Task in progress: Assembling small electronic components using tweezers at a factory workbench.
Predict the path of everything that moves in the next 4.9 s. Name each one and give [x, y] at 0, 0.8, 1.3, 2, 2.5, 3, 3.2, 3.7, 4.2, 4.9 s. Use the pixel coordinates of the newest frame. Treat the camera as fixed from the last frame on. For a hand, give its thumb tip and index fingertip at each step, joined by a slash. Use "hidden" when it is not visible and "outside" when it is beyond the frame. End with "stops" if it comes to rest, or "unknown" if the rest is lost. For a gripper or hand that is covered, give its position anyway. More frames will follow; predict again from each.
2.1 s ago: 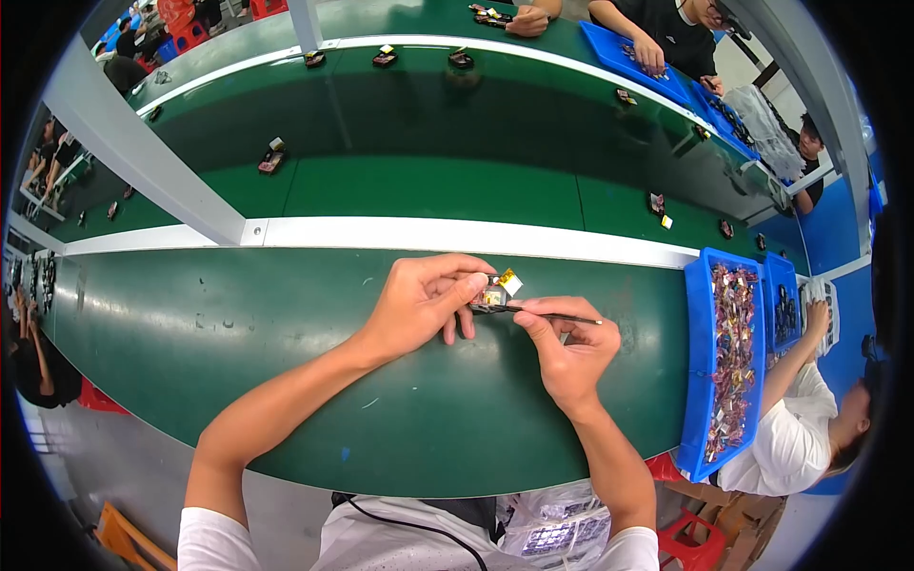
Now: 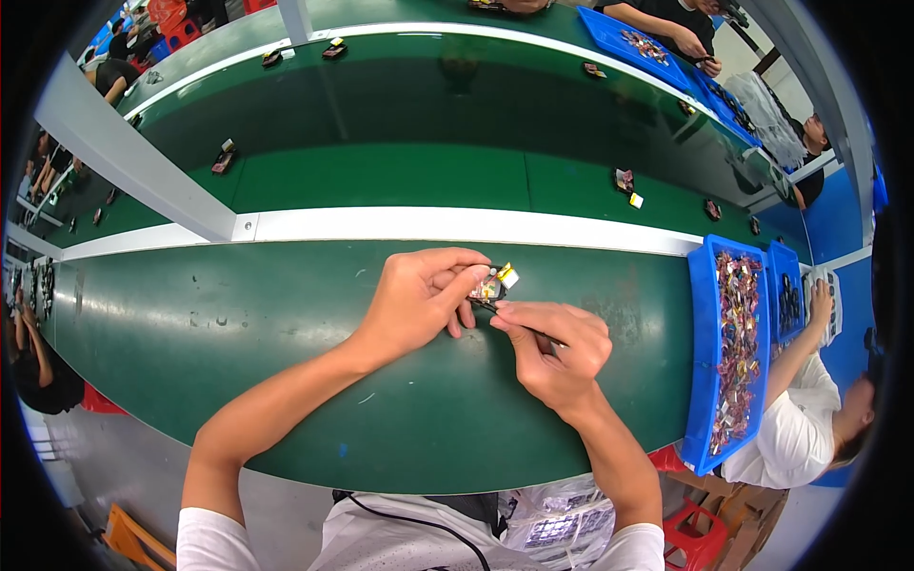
black tweezers: [523, 323] [522, 328] [519, 329] [517, 332] [517, 328] [514, 310] [511, 314] [500, 313] [516, 297] [562, 292]
small black electronic module with battery: [490, 285] [502, 285] [502, 290] [501, 284] [508, 285] [436, 145] stops
small black electronic module with battery: [626, 183] [626, 183] [626, 183] [626, 183] [626, 183] [626, 183] [626, 183] [615, 181] [619, 191] [497, 288]
left hand: [481, 273]/[490, 270] [483, 284]/[485, 269] [479, 275]/[478, 273] [481, 279]/[485, 266] [476, 277]/[477, 265] [358, 140]/[353, 139] [343, 107]/[334, 98] [534, 153]/[528, 144] [499, 154]/[490, 151] [470, 271]/[472, 264]
right hand: [503, 315]/[508, 317] [498, 315]/[504, 317] [495, 318]/[501, 319] [500, 316]/[500, 317] [499, 314]/[501, 314] [494, 301]/[505, 298] [492, 305]/[503, 304] [485, 308]/[497, 303] [489, 301]/[502, 297] [534, 286]/[541, 281]

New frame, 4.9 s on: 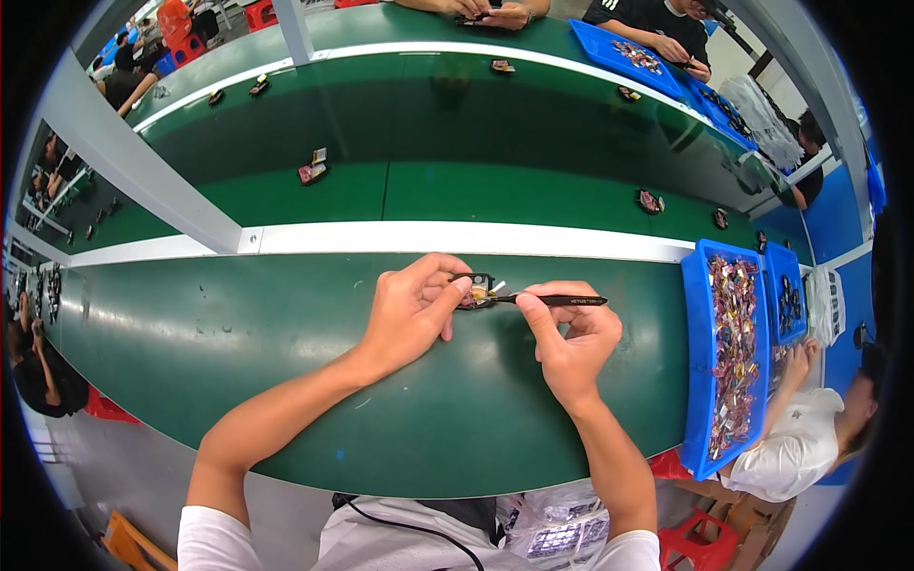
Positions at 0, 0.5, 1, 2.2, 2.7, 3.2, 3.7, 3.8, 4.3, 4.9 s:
black tweezers: [551, 300] [546, 299] [542, 296] [544, 291] [543, 302] [533, 310] [532, 308] [533, 308] [528, 320] [514, 335]
right hand: [524, 294]/[531, 289] [522, 295]/[529, 292] [518, 293]/[526, 289] [523, 290]/[525, 286] [518, 302]/[525, 295] [510, 308]/[516, 303] [508, 306]/[515, 301] [508, 306]/[516, 300] [499, 315]/[506, 308] [487, 324]/[492, 324]

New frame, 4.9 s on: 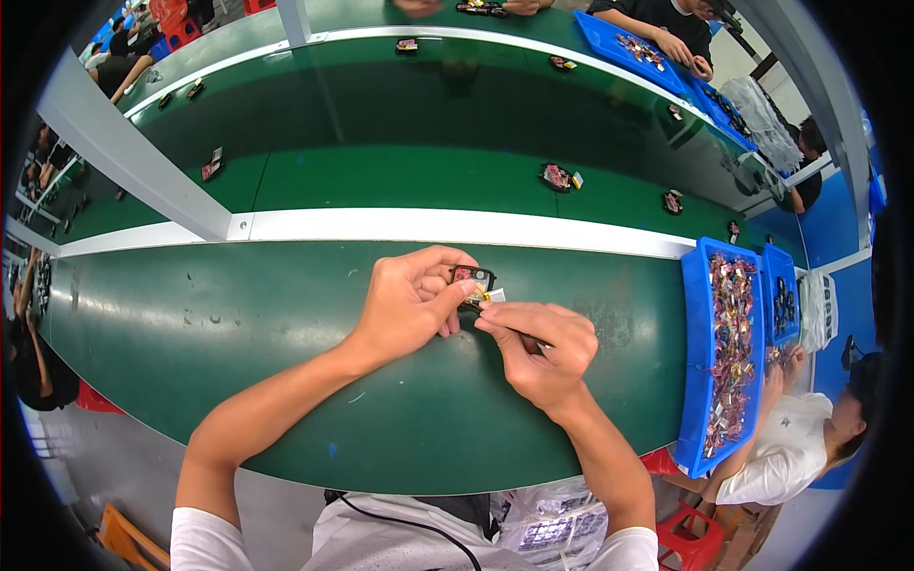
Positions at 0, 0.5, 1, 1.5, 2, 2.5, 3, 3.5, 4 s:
black tweezers: [514, 328] [512, 307] [501, 314] [504, 302] [543, 280] stops
small black electronic module with battery: [476, 287] [389, 160] [324, 145] stops
small black electronic module with battery: [558, 177] [558, 177] [558, 177] [529, 182] [476, 299] [468, 298] [468, 297] [470, 298] [478, 286]
left hand: [468, 284]/[474, 269] [383, 157]/[383, 150] [510, 155]/[494, 158] [500, 159]/[483, 166] [464, 275]/[460, 276] [468, 278]/[464, 282] [469, 278]/[466, 282] [471, 280]/[468, 281] [465, 275]/[475, 266]
right hand: [486, 317]/[491, 317] [491, 299]/[502, 295] [483, 306]/[494, 302] [480, 304]/[492, 296] [516, 280]/[522, 275] [515, 288]/[522, 286] [513, 286]/[520, 285] [512, 288]/[518, 285] [525, 282]/[524, 280]

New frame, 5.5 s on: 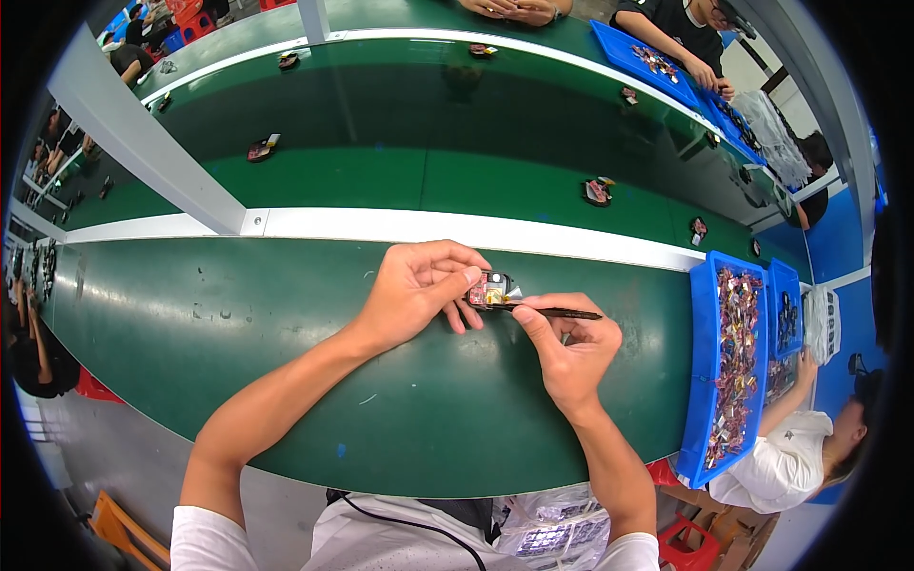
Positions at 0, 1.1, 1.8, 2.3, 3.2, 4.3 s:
black tweezers: [546, 311] [527, 331] [512, 342] [534, 312] [518, 314] [553, 295]
small black electronic module with battery: [491, 290] [492, 293] [488, 293] [411, 160] [347, 146] [347, 146]
small black electronic module with battery: [597, 191] [597, 191] [597, 191] [597, 191] [546, 189] [500, 286]
left hand: [475, 269]/[487, 269] [483, 287]/[488, 277] [480, 287]/[481, 279] [402, 156]/[399, 152] [507, 162]/[489, 168] [481, 268]/[478, 265]
right hand: [520, 306]/[528, 302] [499, 323]/[507, 321] [496, 329]/[494, 327] [515, 303]/[529, 301] [502, 305]/[515, 302] [528, 293]/[537, 288]

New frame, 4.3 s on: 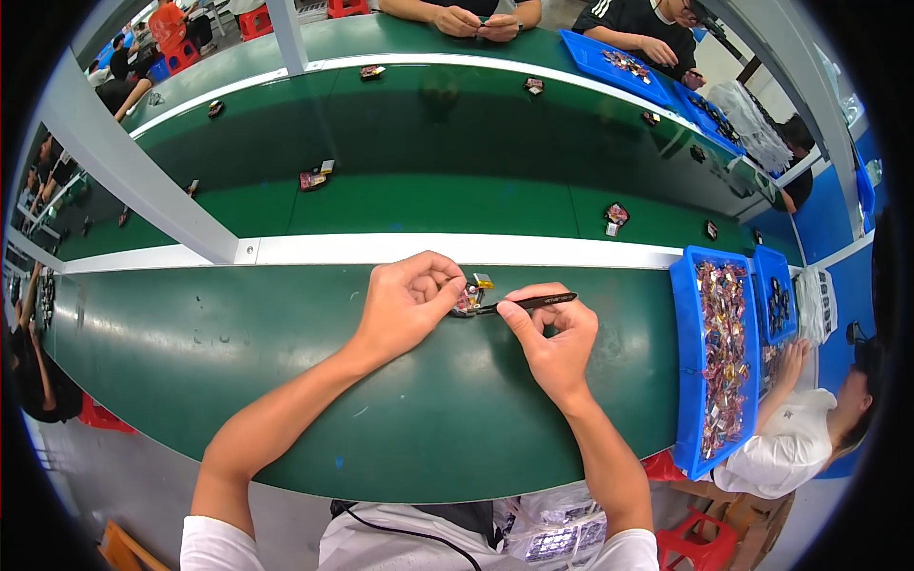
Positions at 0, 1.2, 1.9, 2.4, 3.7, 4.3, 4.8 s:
black tweezers: [528, 303] [534, 297] [536, 301] [529, 323] [518, 318] [517, 327] [499, 351]
right hand: [504, 303]/[512, 297] [510, 296]/[514, 293] [510, 303]/[514, 296] [496, 315]/[504, 312] [496, 315]/[504, 307] [489, 322]/[497, 315] [485, 336]/[480, 336]

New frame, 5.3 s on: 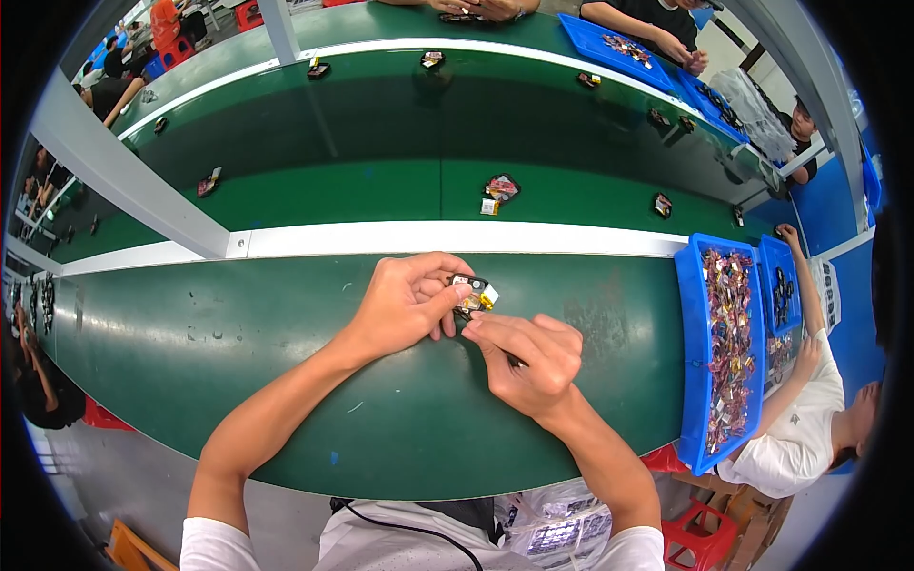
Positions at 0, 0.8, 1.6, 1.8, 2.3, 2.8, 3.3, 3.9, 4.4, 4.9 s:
black tweezers: [496, 341] [495, 341] [506, 312] [505, 309] [512, 302] [535, 291] stops
small black electronic module with battery: [471, 294] [472, 297] [337, 154] stops
small black electronic module with battery: [500, 190] [500, 190] [500, 190] [469, 190] [439, 199] [468, 304] stops
left hand: [465, 290]/[471, 279] [466, 285]/[469, 282] [429, 162]/[433, 145] [454, 189]/[468, 172] [416, 183]/[411, 182] [450, 279]/[453, 275] [456, 289]/[457, 279] [452, 286]/[456, 277] [453, 287]/[460, 275] [453, 288]/[467, 277]
right hand: [481, 326]/[478, 327] [475, 325]/[477, 326] [489, 306]/[501, 304] [488, 305]/[500, 302] [490, 303]/[504, 301] [511, 288]/[515, 282] [502, 297]/[509, 293] stops

